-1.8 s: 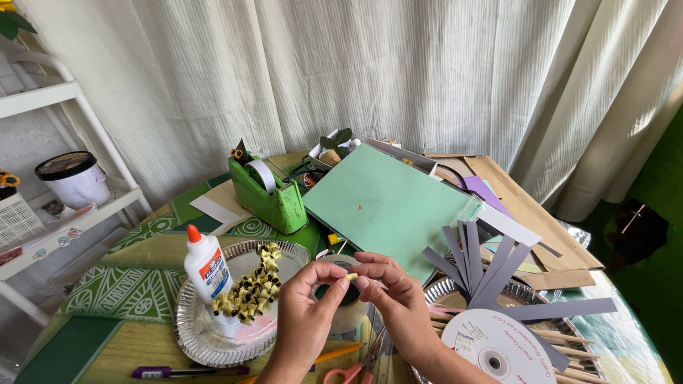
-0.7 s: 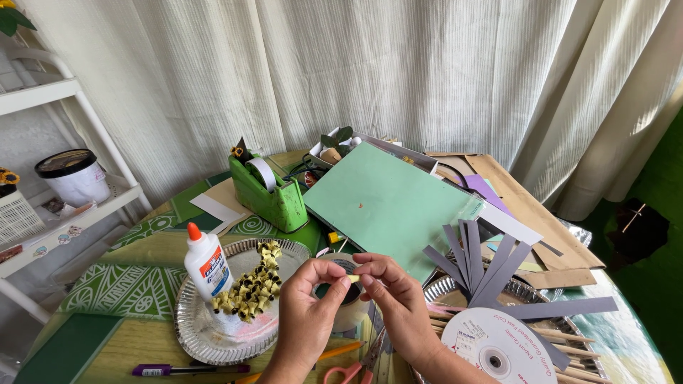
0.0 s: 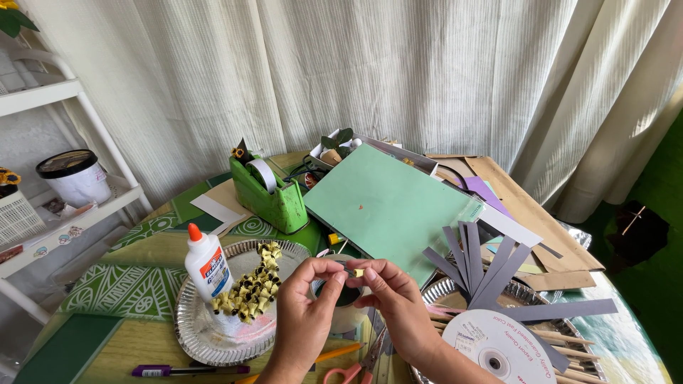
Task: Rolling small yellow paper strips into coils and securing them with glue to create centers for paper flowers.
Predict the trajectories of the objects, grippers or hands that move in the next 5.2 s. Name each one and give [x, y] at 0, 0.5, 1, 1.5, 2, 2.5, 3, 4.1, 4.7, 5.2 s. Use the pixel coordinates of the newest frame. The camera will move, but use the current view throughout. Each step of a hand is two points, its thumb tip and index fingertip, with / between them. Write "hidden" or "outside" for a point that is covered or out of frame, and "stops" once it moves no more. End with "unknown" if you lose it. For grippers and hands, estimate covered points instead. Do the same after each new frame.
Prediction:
small yellow paper flower: [357, 273] [361, 274] [357, 278] [354, 282] [352, 282] [353, 284] [356, 285] [357, 286] [354, 291] [353, 291]
left hand: [342, 273]/[345, 273] [350, 285]/[359, 277] [345, 276]/[351, 266] [337, 267]/[345, 280] [346, 283]/[338, 267] [349, 287]/[338, 263] [354, 285]/[345, 265] [350, 286]/[347, 268] [348, 286]/[346, 272] [357, 286]/[346, 277]
right hand: [367, 269]/[357, 277] [367, 271]/[360, 284] [363, 275]/[353, 282] [358, 282]/[350, 278] [360, 284]/[351, 277] [360, 288]/[353, 280] [361, 288]/[353, 280] [361, 287]/[353, 282] [360, 291]/[352, 286] [355, 294]/[349, 290]

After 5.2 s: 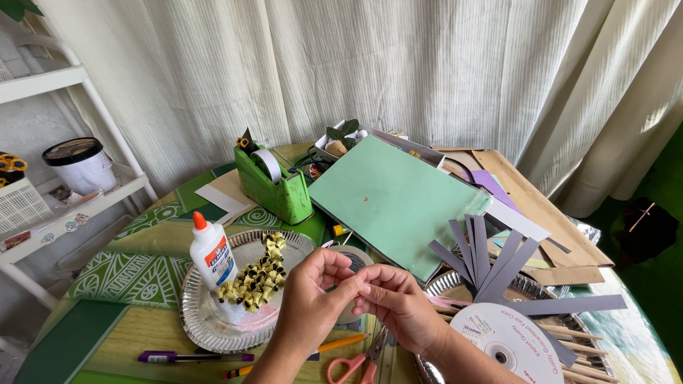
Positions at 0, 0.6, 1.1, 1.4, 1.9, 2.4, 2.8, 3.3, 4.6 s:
small yellow paper flower: [359, 282] [357, 283] [357, 284] [357, 284] [357, 284] [362, 285] [362, 286] [369, 293] [369, 304]
left hand: [362, 278]/[351, 269] [354, 284]/[350, 262] [354, 284]/[350, 263] [354, 285]/[351, 263] [358, 289]/[353, 265] [357, 280]/[354, 278] [355, 281]/[354, 274] [359, 281]/[354, 277] [365, 301]/[356, 295]
right hand: [361, 286]/[354, 281] [362, 285]/[355, 279] [362, 286]/[355, 280] [363, 285]/[356, 279] [363, 286]/[356, 279] [365, 287]/[357, 281] [365, 288]/[356, 283] [374, 295]/[366, 289] [370, 302]/[362, 300]

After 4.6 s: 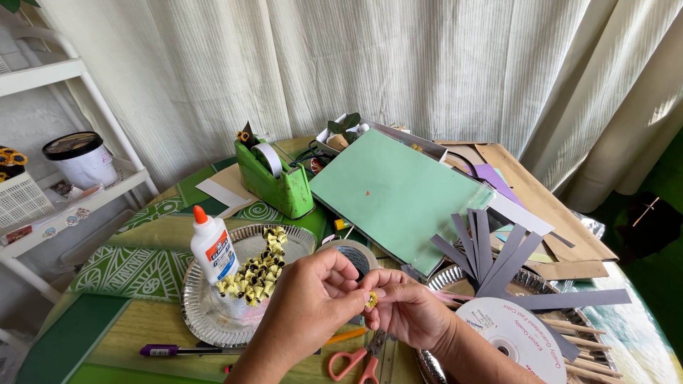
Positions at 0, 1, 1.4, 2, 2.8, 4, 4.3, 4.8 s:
left hand: [367, 296]/[358, 290] [366, 286]/[355, 288] [369, 295]/[359, 286] [358, 288]/[354, 288] [355, 290]/[355, 285] [358, 287]/[352, 286] [357, 284]/[353, 285] [363, 287]/[352, 292]

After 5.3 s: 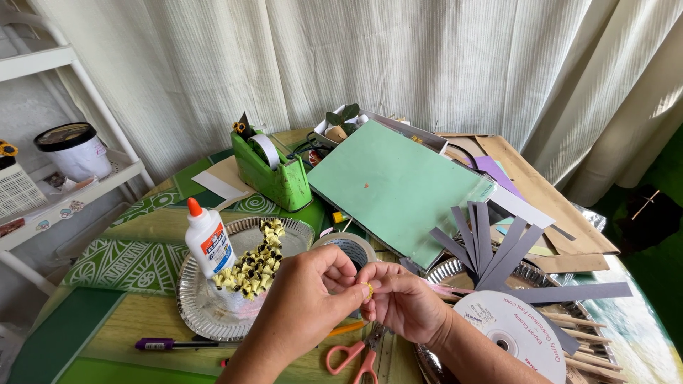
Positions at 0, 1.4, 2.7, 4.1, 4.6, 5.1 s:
small yellow paper flower: [368, 289] [362, 285] [370, 279] stops
left hand: [362, 285]/[353, 287] [352, 280]/[351, 283] [349, 278]/[351, 278] [351, 274]/[355, 272] stops
right hand: [369, 289]/[361, 287] [367, 283]/[359, 280] [386, 277]/[370, 270] [383, 269]/[369, 265] stops

